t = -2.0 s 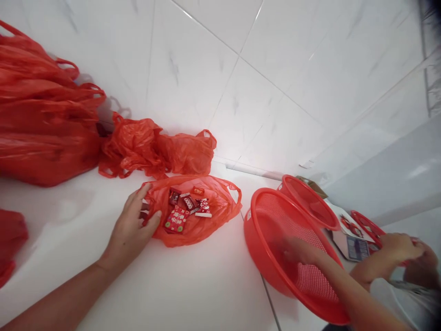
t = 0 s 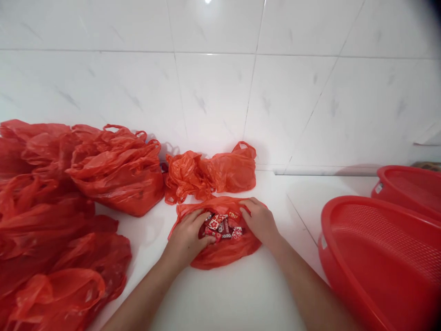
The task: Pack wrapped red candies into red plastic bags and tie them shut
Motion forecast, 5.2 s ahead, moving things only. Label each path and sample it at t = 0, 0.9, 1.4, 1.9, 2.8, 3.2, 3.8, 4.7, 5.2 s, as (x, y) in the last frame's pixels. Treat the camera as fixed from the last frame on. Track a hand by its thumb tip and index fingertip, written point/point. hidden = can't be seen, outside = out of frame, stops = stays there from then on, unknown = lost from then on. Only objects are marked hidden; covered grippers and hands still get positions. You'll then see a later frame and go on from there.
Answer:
small orange wrapped candy: (233, 216) (226, 218) (211, 231) (207, 234) (213, 235) (219, 246) (223, 244) (222, 243) (212, 230)
left hand: (210, 235)/(212, 214) (210, 219)/(214, 208) (216, 228)/(222, 223) (211, 226)/(215, 221) (215, 229)/(219, 228) (221, 238)/(226, 241) (222, 241)/(222, 248) (221, 238)/(221, 245) (213, 229)/(216, 234)
right hand: (243, 208)/(238, 206) (241, 219)/(240, 218) (231, 236)/(231, 224) (236, 246)/(233, 228) (236, 234)/(233, 224) (234, 242)/(228, 242) (236, 243)/(230, 244) (235, 240)/(230, 236) (238, 224)/(240, 216)

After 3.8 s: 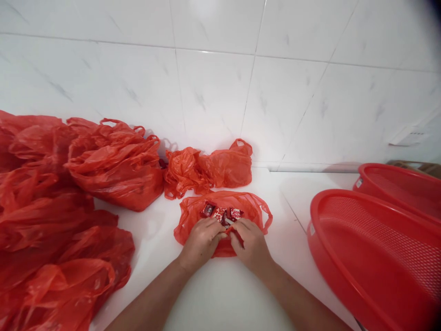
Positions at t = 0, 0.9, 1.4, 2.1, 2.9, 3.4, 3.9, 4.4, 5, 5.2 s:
small orange wrapped candy: (228, 230) (228, 228) (219, 217) (224, 220) (229, 226) (215, 214) (204, 205) stops
left hand: (223, 231)/(223, 238) (221, 228)/(222, 235) (214, 220)/(216, 226) (217, 222)/(222, 220) (221, 226)/(225, 229) (210, 216)/(214, 214) (201, 209)/(204, 207) stops
right hand: (236, 232)/(230, 234) (235, 230)/(230, 227) (236, 217)/(238, 209) (236, 227)/(231, 216) (231, 229)/(230, 226) (237, 228)/(240, 227) (240, 219)/(239, 218) (230, 219)/(222, 212) (233, 207)/(229, 210) (234, 206)/(231, 212)

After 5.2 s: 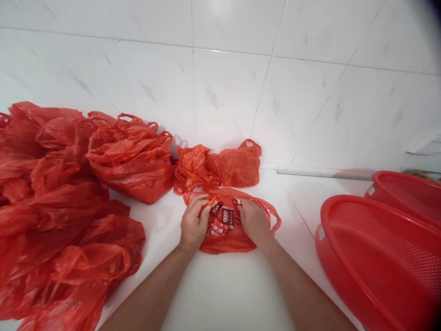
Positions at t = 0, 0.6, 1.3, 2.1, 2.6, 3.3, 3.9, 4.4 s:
right hand: (242, 205)/(239, 210) (236, 212)/(231, 203) (226, 214)/(231, 217) (236, 219)/(227, 213) (225, 223)/(226, 213) (235, 212)/(233, 207) (213, 213)/(213, 205) (221, 204)/(218, 205)

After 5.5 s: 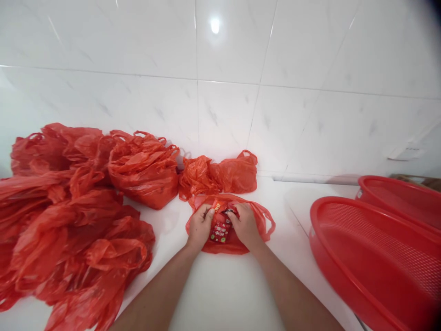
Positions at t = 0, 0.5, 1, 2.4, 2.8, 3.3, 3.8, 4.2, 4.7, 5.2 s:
small orange wrapped candy: (216, 206) (214, 203) (216, 205) (230, 216) (226, 212) (226, 212) (228, 213) (224, 210) stops
left hand: (214, 210)/(217, 212) (211, 209)/(214, 212) (213, 208)/(216, 210) (227, 217)/(230, 219) (223, 214)/(223, 220) (225, 214)/(222, 221) (225, 215)/(223, 222) (223, 213)/(222, 219) stops
right hand: (230, 212)/(229, 213) (241, 217)/(239, 214) (231, 215)/(227, 209) (230, 223)/(232, 205) (230, 221)/(229, 219) (231, 224)/(233, 225) (231, 223)/(234, 229) (241, 225)/(239, 218) (254, 227)/(249, 222) (235, 219)/(235, 210)

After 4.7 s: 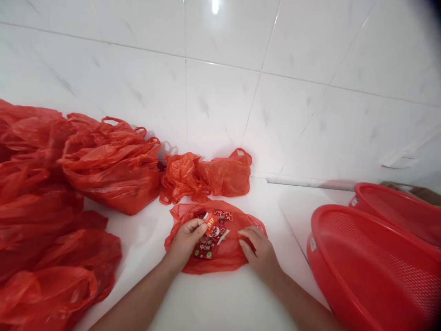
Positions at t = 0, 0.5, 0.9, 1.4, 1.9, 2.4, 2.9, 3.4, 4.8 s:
small orange wrapped candy: (211, 223) (209, 221) (214, 227) (207, 218) (208, 219) (208, 219) (208, 218) (208, 220) (192, 210)
red and white wrapped candy: (217, 234) (215, 231) (215, 241) (213, 235) (219, 230) (215, 232) (215, 230) (214, 233) (203, 220)
red candy packet with green dots: (205, 248) (205, 248) (205, 248) (205, 248) (205, 248) (205, 248) (205, 248) (205, 248) (221, 227)
left hand: (206, 226)/(204, 234) (206, 226)/(207, 232) (210, 230)/(212, 233) (204, 223)/(204, 230) (205, 224)/(206, 228) (205, 224)/(203, 231) (204, 223)/(203, 230) (206, 225)/(203, 233) (193, 215)/(196, 218)
right hand: (243, 241)/(237, 236) (222, 233)/(222, 220) (220, 241)/(221, 245) (219, 246)/(219, 248) (225, 238)/(231, 246) (222, 240)/(222, 244) (222, 241)/(222, 244) (224, 242)/(231, 249) (236, 235)/(230, 234)

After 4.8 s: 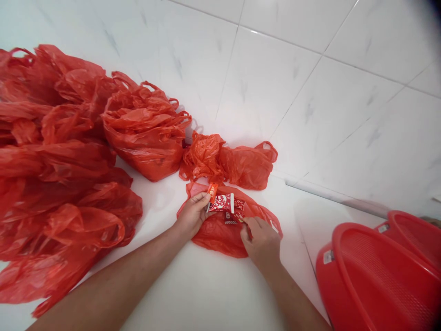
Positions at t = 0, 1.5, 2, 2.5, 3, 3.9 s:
small orange wrapped candy: (212, 190) hidden (232, 213) (219, 195) (221, 198) (235, 220)
red and white wrapped candy: (221, 202) hidden (230, 226) (226, 227) (226, 227) hidden
right hand: (249, 225)/(243, 222) (247, 221)/(244, 207) (234, 228)/(234, 219) (233, 229)/(232, 229) (234, 228)/(230, 227) (240, 226)/(238, 232)

